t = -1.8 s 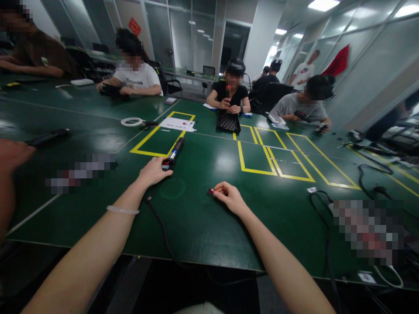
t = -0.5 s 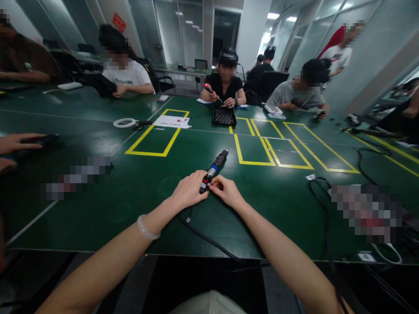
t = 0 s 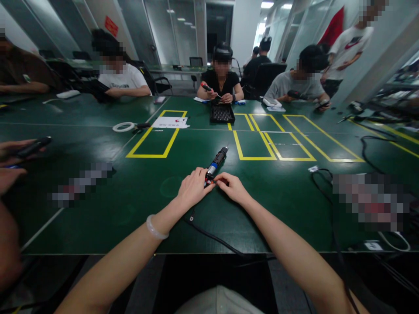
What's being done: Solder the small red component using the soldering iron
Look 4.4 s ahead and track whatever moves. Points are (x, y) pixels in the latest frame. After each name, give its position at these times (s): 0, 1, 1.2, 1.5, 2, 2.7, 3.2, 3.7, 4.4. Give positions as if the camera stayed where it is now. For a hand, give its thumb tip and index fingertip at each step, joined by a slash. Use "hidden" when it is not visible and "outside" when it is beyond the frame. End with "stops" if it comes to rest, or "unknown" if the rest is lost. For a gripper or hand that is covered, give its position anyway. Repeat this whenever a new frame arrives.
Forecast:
black corded electric tool with blue label: (215, 166) (163, 148) (163, 148) (166, 145) (161, 149) (161, 149) (161, 149) (167, 151) (212, 166)
left hand: (213, 184)/(209, 172) (159, 163)/(155, 154) (158, 164)/(155, 161) (171, 155)/(170, 155) (215, 178)/(218, 173) (213, 181)/(213, 180) (161, 163)/(146, 150) (173, 167)/(166, 158) (207, 186)/(208, 171)

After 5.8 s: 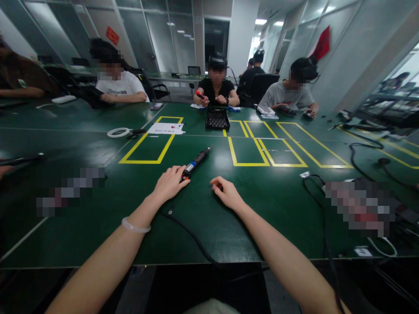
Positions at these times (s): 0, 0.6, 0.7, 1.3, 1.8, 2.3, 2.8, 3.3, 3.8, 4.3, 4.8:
black corded electric tool with blue label: (194, 163) (154, 155) (155, 156) (153, 157) (153, 157) (153, 157) (153, 157) (154, 156) (169, 161) (205, 173) (211, 175)
left hand: (189, 180)/(187, 167) (153, 171)/(146, 161) (153, 171)/(146, 164) (187, 170)/(191, 170) (207, 189)/(211, 181) (207, 193)/(210, 182) (206, 190)/(206, 188) (152, 174)/(143, 164) (171, 178)/(165, 166) (199, 194)/(201, 178) (203, 198)/(206, 179)
right hand: (215, 188)/(210, 185) (214, 188)/(210, 188) (214, 188)/(210, 188) (213, 188)/(209, 186) (205, 196)/(206, 192) (208, 189)/(209, 188) (207, 190)/(209, 186) (208, 188)/(210, 185) (207, 189)/(210, 187) (208, 191)/(210, 189) (207, 194)/(207, 193)

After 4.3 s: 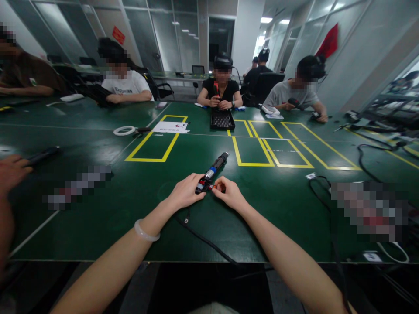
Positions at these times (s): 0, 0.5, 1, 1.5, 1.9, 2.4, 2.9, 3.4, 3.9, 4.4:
black corded electric tool with blue label: (212, 172) (218, 174) (219, 171) (182, 157) (155, 154) stops
left hand: (204, 193)/(206, 176) (208, 196)/(211, 178) (212, 189)/(210, 178) (177, 172)/(173, 163) (152, 169)/(144, 160) (150, 163)/(146, 164) (210, 175)/(214, 171) (212, 182)/(217, 180) (214, 187)/(213, 184) (161, 167)/(151, 157)

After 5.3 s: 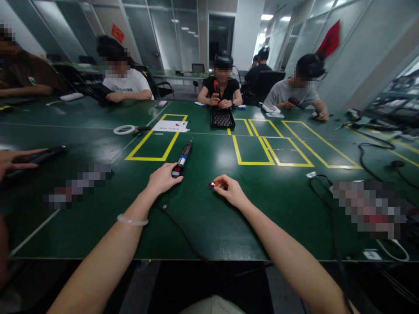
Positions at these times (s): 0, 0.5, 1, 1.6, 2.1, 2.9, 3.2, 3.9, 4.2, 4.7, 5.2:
black corded electric tool with blue label: (183, 160) (214, 170) (217, 171) (218, 170) (211, 166) (162, 153) (162, 153) (162, 156) (162, 156) (162, 156) (159, 157)
left hand: (182, 177)/(178, 164) (205, 191)/(208, 174) (206, 192)/(210, 175) (212, 191)/(212, 174) (202, 183)/(202, 169) (155, 169)/(150, 160) (154, 167)/(149, 166) (214, 178)/(217, 175) (212, 181)/(216, 179) (213, 186)/(214, 183) (155, 172)/(149, 162)

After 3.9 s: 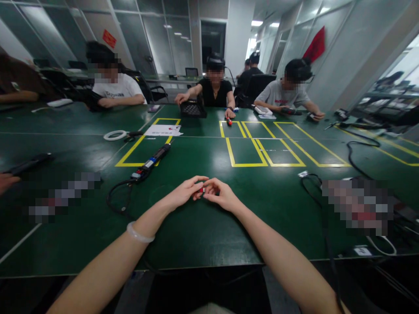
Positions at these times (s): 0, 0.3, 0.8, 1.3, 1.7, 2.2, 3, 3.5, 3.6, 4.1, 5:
black corded electric tool with blue label: (151, 161) (151, 161) (151, 161) (150, 163) (153, 162) (177, 166) (208, 178) (207, 173) (202, 170) (152, 158) (144, 161)
small red component: (204, 189) (205, 189) (205, 188) (204, 188) (204, 190) (203, 190) hidden hidden hidden hidden (176, 181)
left hand: (206, 183)/(210, 179) (203, 185)/(208, 183) (205, 190)/(206, 188) (147, 178)/(140, 168) (151, 179)/(146, 167) (175, 185)/(172, 171) (202, 200)/(204, 182) (201, 191)/(199, 175) (195, 187)/(193, 172) (150, 173)/(143, 163) (178, 172)/(181, 174)
right hand: (205, 196)/(204, 188) (207, 188)/(208, 191) (206, 192)/(207, 187) (206, 191)/(208, 188) (205, 192)/(207, 189) (205, 192)/(206, 189) (204, 195)/(205, 195) (210, 190)/(206, 188) (211, 189)/(208, 188) (211, 190)/(208, 191) (209, 191)/(206, 192)

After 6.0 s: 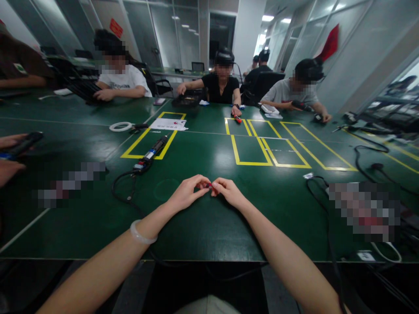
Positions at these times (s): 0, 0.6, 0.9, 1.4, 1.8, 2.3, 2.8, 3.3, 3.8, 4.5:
black corded electric tool with blue label: (151, 154) (151, 154) (151, 154) (151, 154) (151, 154) (151, 154) (152, 152) (166, 154) (214, 170) (220, 171)
left hand: (209, 189)/(211, 185) (208, 187)/(209, 186) (208, 189)/(210, 186) (209, 190)/(210, 183) (206, 182)/(206, 185) (206, 183)/(205, 193) (151, 169)/(143, 157) (167, 171)/(160, 159) (206, 190)/(208, 173) (212, 190)/(214, 173)
right hand: (212, 183)/(212, 189) (211, 190)/(212, 184) (212, 184)/(212, 186) (212, 186)/(212, 186) (211, 189)/(211, 178) (211, 190)/(209, 187) (213, 187)/(212, 184) (213, 187)/(213, 182) (212, 188)/(212, 187) (213, 188)/(211, 189)

